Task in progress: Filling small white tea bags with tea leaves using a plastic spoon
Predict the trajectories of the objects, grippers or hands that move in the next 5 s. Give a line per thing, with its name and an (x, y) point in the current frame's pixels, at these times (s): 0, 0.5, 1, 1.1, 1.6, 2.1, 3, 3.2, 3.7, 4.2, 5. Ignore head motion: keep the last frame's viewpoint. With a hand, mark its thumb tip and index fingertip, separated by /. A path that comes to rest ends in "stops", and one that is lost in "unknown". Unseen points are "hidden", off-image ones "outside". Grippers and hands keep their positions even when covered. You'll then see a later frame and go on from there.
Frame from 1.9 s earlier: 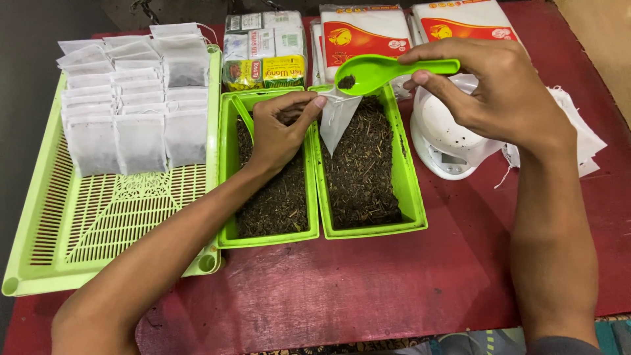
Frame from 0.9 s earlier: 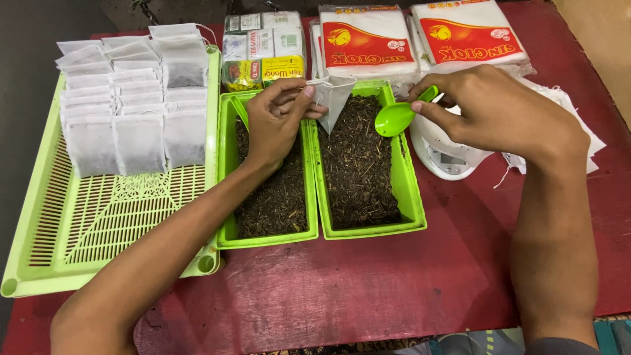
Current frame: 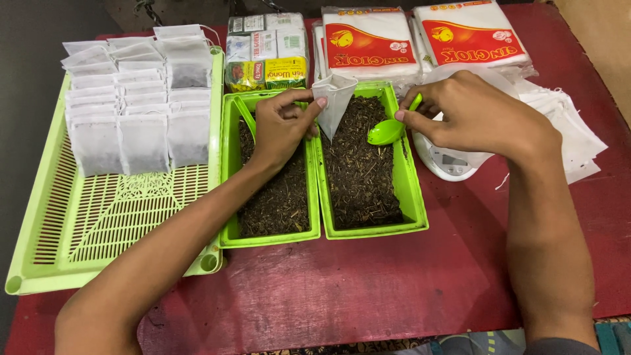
green plastic spoon: (396, 124) (401, 117) (403, 99) (407, 90) (394, 68) (389, 56) (404, 119) (404, 116) (400, 115) (398, 105) (399, 101)
right hand: (403, 119)/(403, 122) (410, 107)/(409, 108) (423, 87)/(420, 88) (428, 80)/(425, 80) (420, 73)/(417, 55) (413, 77)/(405, 55) (405, 111)/(418, 112) (406, 108)/(423, 106) (403, 102)/(412, 104) (404, 97)/(413, 93) (412, 96)/(410, 88)

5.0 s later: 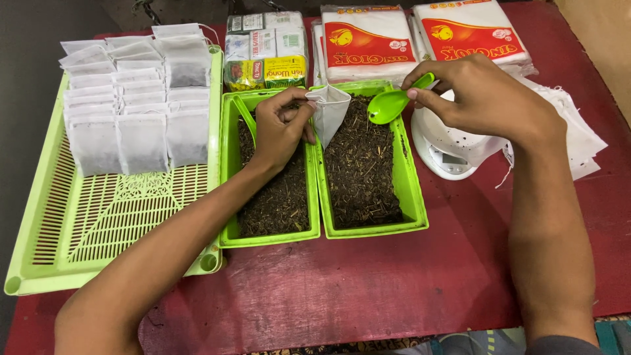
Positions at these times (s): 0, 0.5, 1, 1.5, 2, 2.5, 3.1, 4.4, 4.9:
green plastic spoon: (398, 101) (399, 108) (396, 106) (401, 98) (424, 60) (405, 76) (384, 76) (387, 114) (374, 132)
white tea bag: (329, 111) (330, 111) (330, 112) (335, 109) (339, 111) (341, 116) (340, 118) (338, 108) (335, 109)
left hand: (314, 105)/(317, 109) (314, 106)/(316, 111) (317, 106)/(318, 108) (323, 105)/(320, 104) (330, 109)/(327, 106) (335, 113)/(331, 111) (333, 111)/(329, 107) (327, 104)/(328, 93) (321, 96)/(320, 82)
right hand: (412, 95)/(410, 87) (408, 99)/(408, 100) (409, 100)/(402, 97) (421, 85)/(414, 87) (448, 45)/(443, 47) (423, 67)/(420, 62) (404, 96)/(393, 76) (389, 94)/(384, 38) (355, 117)/(344, 104)

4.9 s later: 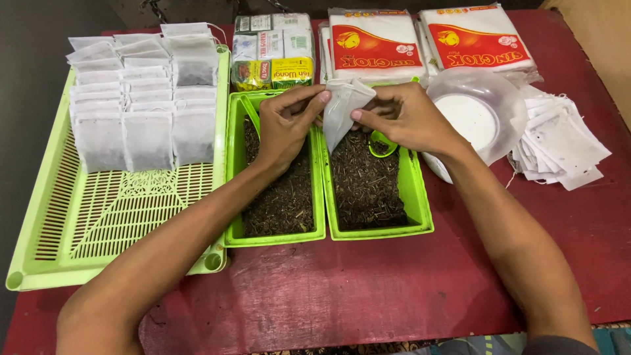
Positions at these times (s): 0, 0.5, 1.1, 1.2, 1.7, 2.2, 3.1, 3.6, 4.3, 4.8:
white tea bag: (342, 110) (362, 74) (356, 83) (353, 83) (356, 82) (359, 103) (362, 109) (357, 102) (361, 106) (351, 104)
left hand: (330, 97)/(328, 84) (343, 111)/(334, 88) (337, 112)/(335, 89) (343, 115)/(336, 88) (339, 116)/(337, 87) (341, 119)/(345, 90) (348, 131)/(347, 98) (347, 127)/(343, 95) (346, 122)/(350, 105) (353, 127)/(345, 95)
right hand: (362, 119)/(352, 106) (369, 89)/(367, 78) (353, 104)/(355, 91) (351, 104)/(355, 94) (358, 113)/(373, 73) (349, 121)/(350, 88) (354, 130)/(353, 104) (361, 109)/(366, 101) (362, 115)/(369, 102) (361, 100)/(363, 85)

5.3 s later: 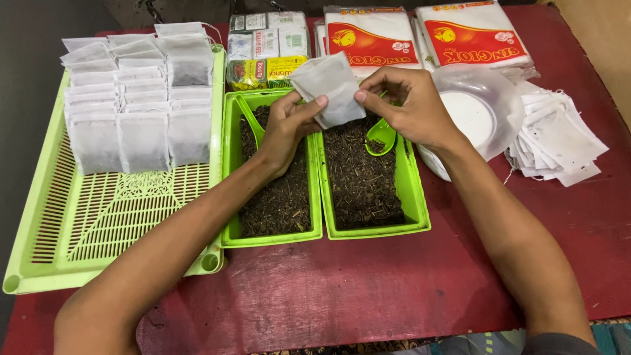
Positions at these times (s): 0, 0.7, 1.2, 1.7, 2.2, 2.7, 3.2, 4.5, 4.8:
white tea bag: (328, 90) (336, 92) (340, 94) (346, 99) (346, 107) (349, 103) stops
left hand: (325, 103)/(326, 86) (341, 111)/(333, 100) (336, 111)/(329, 106) (340, 112)/(337, 96) (339, 116)/(339, 109) (343, 121)/(341, 109) (346, 122)/(345, 110) (340, 121)/(338, 111) (343, 118)/(343, 110)
right hand: (359, 96)/(358, 93) (346, 112)/(347, 99) (349, 107)/(354, 88) (356, 95)/(363, 85) (357, 91)/(359, 89) (358, 94)/(359, 88) (359, 100)/(357, 93) (361, 101)/(361, 97) (357, 107)/(362, 105)

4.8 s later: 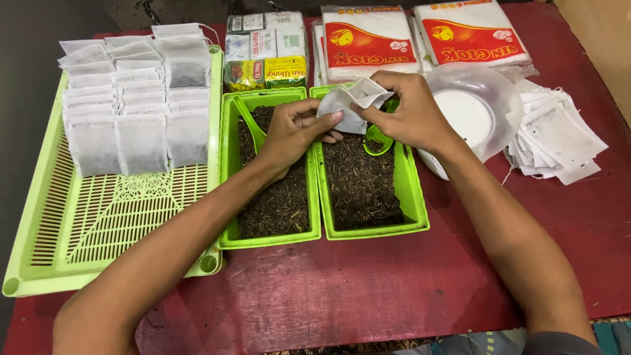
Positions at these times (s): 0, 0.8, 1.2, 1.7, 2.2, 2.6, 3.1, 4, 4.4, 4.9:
white tea bag: (350, 105) (345, 105) (342, 92) (342, 88) (339, 87) (336, 91) (338, 97) (341, 99) (345, 105) (341, 102)
left hand: (340, 118)/(341, 110) (335, 114)/(333, 103) (336, 111)/(335, 103) (333, 111)/(334, 104) (326, 100)/(335, 94) (328, 101)/(322, 93) (324, 100)/(328, 103) (324, 101)/(327, 102) (335, 114)/(333, 107) (337, 107)/(335, 93)
right hand: (354, 107)/(359, 106) (358, 108)/(355, 97) (353, 110)/(353, 88) (350, 114)/(344, 93) (344, 111)/(338, 95) (345, 108)/(338, 97) (348, 112)/(337, 95) (354, 102)/(346, 98) (355, 102)/(346, 91) (353, 95)/(348, 97)

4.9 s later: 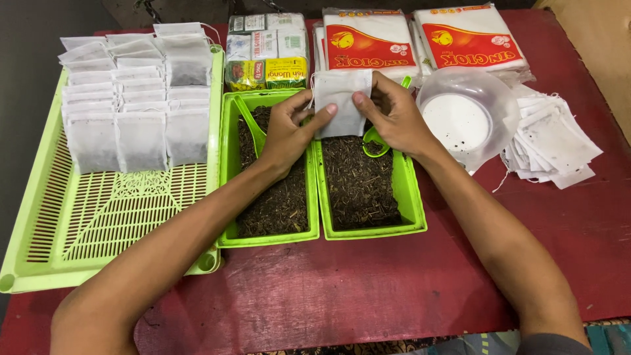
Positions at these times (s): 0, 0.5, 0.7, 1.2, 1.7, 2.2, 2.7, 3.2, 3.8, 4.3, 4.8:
white tea bag: (342, 103) (334, 103) (341, 94) (339, 79) (338, 81) (327, 107) (344, 108) (339, 98) (347, 93) (348, 73) (350, 91)
left hand: (339, 108)/(336, 94) (342, 114)/(333, 96) (345, 128)/(343, 116) (344, 118)/(337, 107) (332, 101)/(336, 98) (336, 124)/(328, 96) (338, 126)/(337, 106) (344, 121)/(341, 107) (347, 122)/(345, 107) (340, 115)/(334, 103) (341, 117)/(321, 86)
right hand: (354, 96)/(349, 98) (355, 102)/(357, 100) (366, 85)/(367, 83) (351, 107)/(351, 93) (348, 112)/(351, 97) (350, 119)/(342, 104) (350, 116)/(342, 104) (353, 120)/(346, 115) (352, 109)/(348, 107) (351, 106)/(355, 98) (347, 116)/(352, 92)

